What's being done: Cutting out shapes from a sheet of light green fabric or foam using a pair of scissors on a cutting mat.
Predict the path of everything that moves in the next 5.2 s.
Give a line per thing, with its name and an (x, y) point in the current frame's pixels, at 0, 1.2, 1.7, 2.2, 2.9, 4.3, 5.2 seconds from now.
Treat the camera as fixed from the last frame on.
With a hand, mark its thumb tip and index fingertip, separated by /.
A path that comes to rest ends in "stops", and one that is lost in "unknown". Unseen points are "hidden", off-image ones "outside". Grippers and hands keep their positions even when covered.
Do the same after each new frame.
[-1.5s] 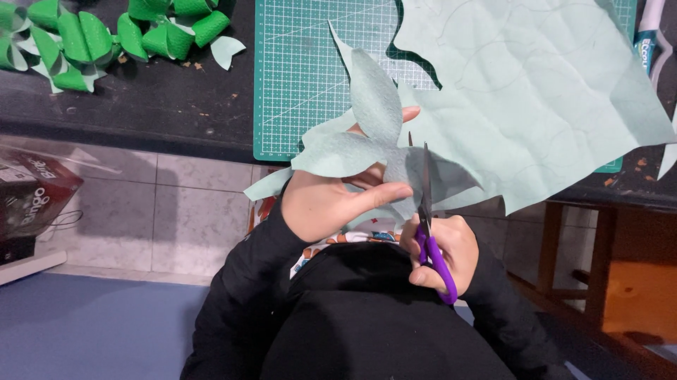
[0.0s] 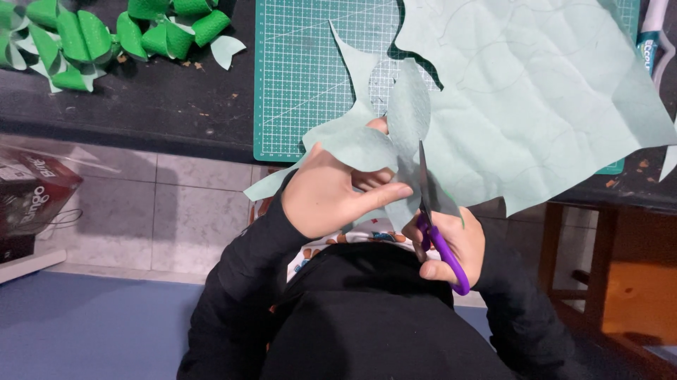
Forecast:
purple-handled scissors: (428, 220) (431, 223) (439, 236) (472, 177) (504, 148) (419, 231) (434, 186)
four-petal fabric cutout: (400, 158) (400, 155) (368, 127) (361, 161) (401, 174) (393, 168) (411, 189)
left hand: (407, 192)/(399, 136) (403, 194)/(400, 129) (381, 170)/(377, 112) (395, 188)/(367, 146) (393, 188)/(393, 157) (400, 160)/(400, 144) (419, 178)/(400, 184)
right hand: (426, 275)/(423, 247) (418, 274)/(437, 251) (431, 288)/(448, 260) (409, 194)/(421, 175) (446, 174)/(446, 168) (392, 272)/(401, 233) (389, 234)/(393, 203)

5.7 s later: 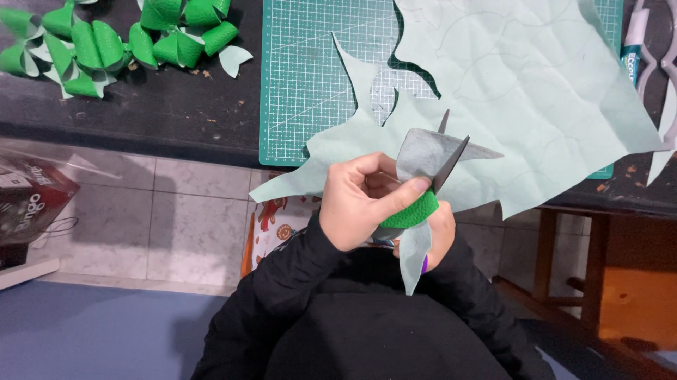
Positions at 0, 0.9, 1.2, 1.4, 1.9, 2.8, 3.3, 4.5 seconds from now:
purple-handled scissors: (434, 192) (425, 202) (426, 202) (427, 205) (426, 208) (428, 210) stops
left hand: (422, 187)/(405, 191) (415, 171)/(409, 164) (417, 173)/(414, 166) (417, 173)/(416, 165) (415, 170)/(414, 160) (409, 167)/(408, 161) (409, 171)/(409, 168) (414, 172)/(413, 171)
right hand: (394, 246)/(396, 220) (392, 252)/(392, 219) (399, 254)/(393, 217) (400, 254)/(394, 218) (405, 258)/(394, 221) (408, 259)/(403, 238) (415, 263)/(423, 245) (417, 264)/(421, 238)

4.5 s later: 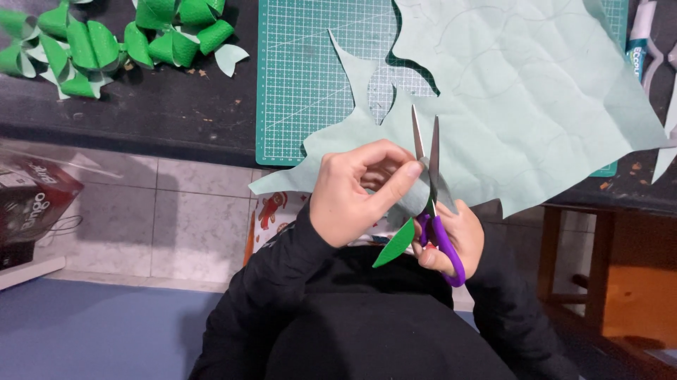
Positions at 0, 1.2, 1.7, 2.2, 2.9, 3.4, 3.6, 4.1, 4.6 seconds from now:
purple-handled scissors: (432, 207) (477, 166) (436, 121) (425, 146) (410, 62) (407, 77) (322, 209) (366, 225) (579, 220)
four-petal fabric cutout: (407, 206) (348, 201) (304, 205) (265, 169) (218, 181) (2, 146) outside outside outside
left hand: (413, 169)/(412, 168) (343, 165)/(338, 162) (284, 171)/(275, 168) (243, 157)/(229, 137) (185, 171)/(161, 151) outside unknown
right hand: (417, 261)/(421, 236) (426, 189)/(441, 190) (409, 153)/(433, 145) (401, 174)/(421, 162) (393, 96)/(416, 77) (377, 118)/(392, 100) (316, 231)/(323, 220) (348, 258)/(354, 231) (510, 241)/(529, 222)

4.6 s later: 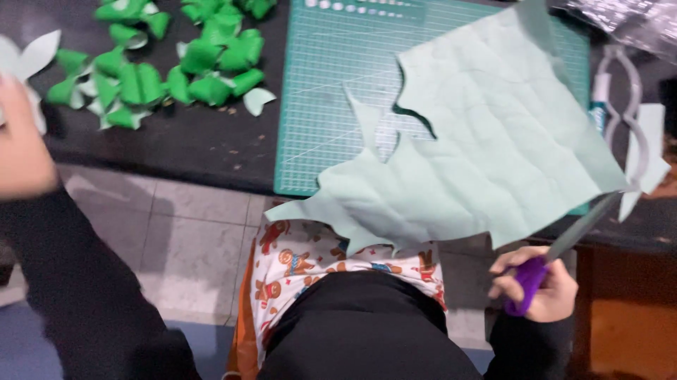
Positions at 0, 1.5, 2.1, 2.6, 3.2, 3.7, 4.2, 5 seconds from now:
purple-handled scissors: (548, 259) (534, 294) (431, 270) (444, 290) (450, 321) (426, 303) stops
large light green fabric sheet: (476, 153) (457, 172) (448, 160) (439, 166) (450, 167) (452, 172) stops
left hand: (48, 130)/(32, 117) (334, 118)/(319, 81) (378, 210)/(361, 216) (396, 259)/(400, 244) (404, 267)/(406, 270) (410, 270)/(410, 270) stops
right hand: (494, 278)/(508, 261) (501, 308)/(521, 304) (402, 273)/(418, 273) (415, 303)/(424, 289) (457, 354)/(449, 343) (424, 338)/(426, 325) (423, 335)/(424, 323) (419, 335)/(426, 327)

